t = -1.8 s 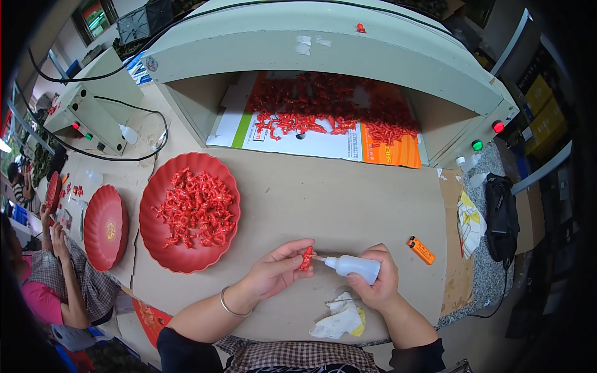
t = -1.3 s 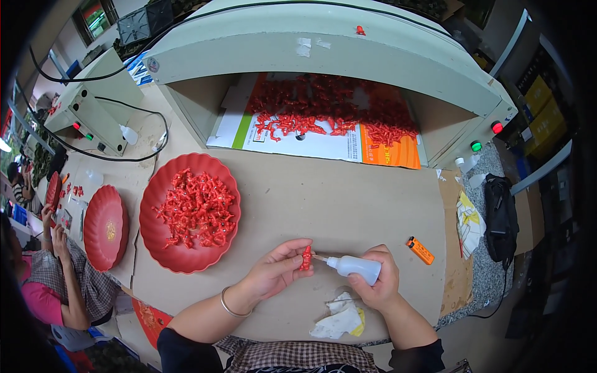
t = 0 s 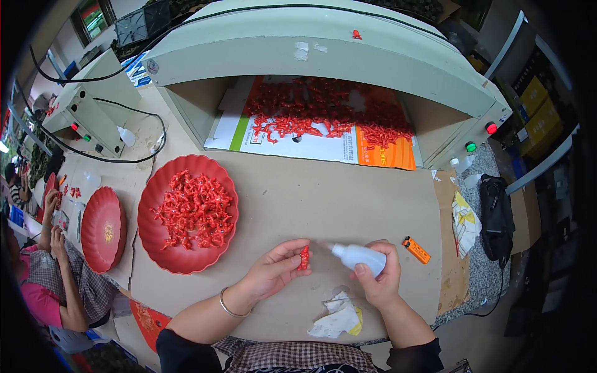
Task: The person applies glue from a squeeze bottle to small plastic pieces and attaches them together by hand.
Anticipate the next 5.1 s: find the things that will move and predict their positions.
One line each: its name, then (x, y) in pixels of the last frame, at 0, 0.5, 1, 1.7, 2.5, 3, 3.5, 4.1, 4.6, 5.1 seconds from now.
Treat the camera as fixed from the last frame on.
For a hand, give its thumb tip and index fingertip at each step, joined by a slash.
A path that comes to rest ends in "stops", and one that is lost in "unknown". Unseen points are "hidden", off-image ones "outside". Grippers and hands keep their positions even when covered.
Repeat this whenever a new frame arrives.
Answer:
translucent glue squeeze bottle: (361, 258) (440, 216) (437, 222) stops
small red plastic piece: hidden hidden hidden hidden hidden (309, 219) (300, 227) (322, 219) (317, 267) (317, 267)
left hand: (294, 259)/(306, 242) (293, 259)/(304, 242) (296, 258)/(307, 240) (298, 256)/(309, 239) (303, 256)/(315, 240) (303, 260)/(314, 243) (302, 264)/(313, 247) (303, 262)/(311, 243) (306, 269)/(312, 254) (307, 271)/(314, 257)
right hand: (356, 265)/(370, 252) (431, 219)/(440, 208) (441, 220)/(447, 210) (370, 149)/(372, 147) (276, 143)/(280, 139) (315, 221)/(315, 213) (308, 228)/(306, 220) (328, 229)/(325, 223) (327, 274)/(326, 268) (326, 274)/(325, 268)

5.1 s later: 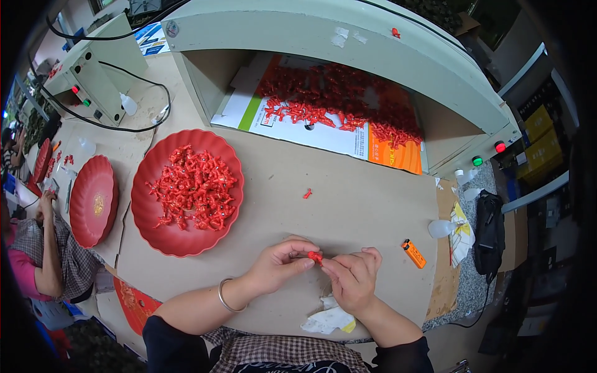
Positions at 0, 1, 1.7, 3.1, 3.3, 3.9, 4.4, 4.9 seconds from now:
small red plastic piece: (320, 260) (321, 260) (321, 250) (318, 250) (317, 249) (321, 248) (315, 249) (315, 249)
left hand: (309, 264)/(317, 250) (310, 260)/(318, 247) (311, 252)/(318, 241) stops
right hand: (328, 268)/(329, 263) (324, 264)/(328, 259) (326, 251)/(328, 249) (323, 250)/(325, 249) (322, 250)/(324, 249) (326, 250)/(328, 250) (322, 251)/(323, 249) (321, 252)/(323, 251)

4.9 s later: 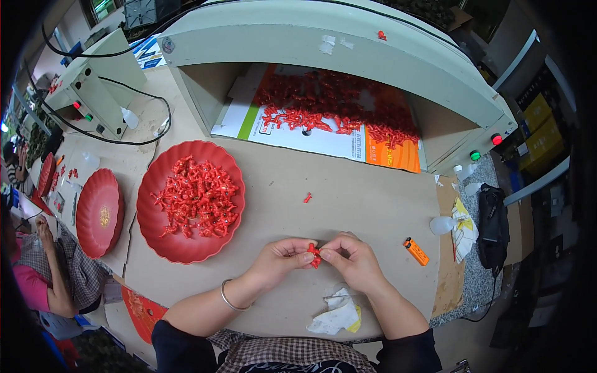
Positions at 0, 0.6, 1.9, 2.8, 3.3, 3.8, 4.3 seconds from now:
red plastic figurine body: (314, 256) (312, 254) (314, 244) (300, 206) (299, 209) (298, 255) (303, 246)
right hand: (323, 254)/(325, 253) (323, 252)/(323, 250) (319, 253)/(324, 247) (335, 225)/(341, 209) (311, 213)/(311, 206) (344, 265)/(342, 253) (432, 228)/(447, 219)

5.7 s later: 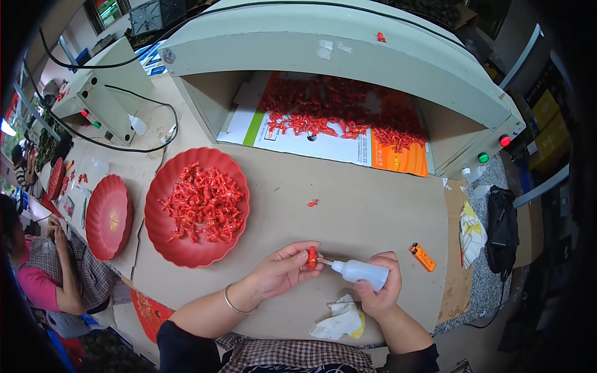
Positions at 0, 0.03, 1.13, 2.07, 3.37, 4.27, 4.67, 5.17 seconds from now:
translucent glue squeeze bottle: (362, 273) (362, 273) hidden (362, 275) (359, 277) (387, 252) (446, 229) (446, 231)
left hand: (301, 254)/(317, 245) (301, 254)/(317, 244) (300, 250)/(316, 247) (300, 250)/(314, 244) (300, 252)/(315, 245) (301, 255)/(314, 243) (303, 261)/(313, 246) (312, 268)/(321, 251)

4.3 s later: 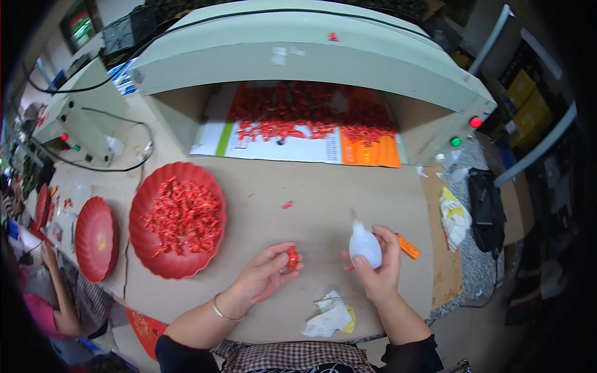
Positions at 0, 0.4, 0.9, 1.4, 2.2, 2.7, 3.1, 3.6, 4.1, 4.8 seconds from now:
translucent glue squeeze bottle: (364, 245) (426, 216) stops
red plastic figurine body: (292, 257) (291, 265) (300, 263) (298, 262) (303, 266) (301, 269) (301, 270) (300, 267) (299, 264) (297, 262)
small red plastic piece: (287, 204) (287, 204) (287, 204) (287, 206) (309, 271) (306, 272) (306, 274) (305, 271) (303, 269) (303, 267)
left hand: (281, 258)/(292, 244) (283, 263)/(291, 247) (292, 269)/(300, 251) (293, 267)/(301, 253) (297, 272)/(306, 257) (297, 276)/(304, 262) (295, 276)/(304, 265) (296, 275)/(304, 264) (295, 271)/(302, 260) (296, 269)/(301, 254)
right hand: (355, 256)/(370, 232) (418, 218)/(430, 206) (410, 231)/(416, 218) (295, 208)/(293, 200) (318, 277)/(316, 269) (314, 277)/(316, 272) (314, 278)/(316, 274) (316, 277)/(313, 274) (315, 274)/(312, 271) (312, 272)/(313, 268)

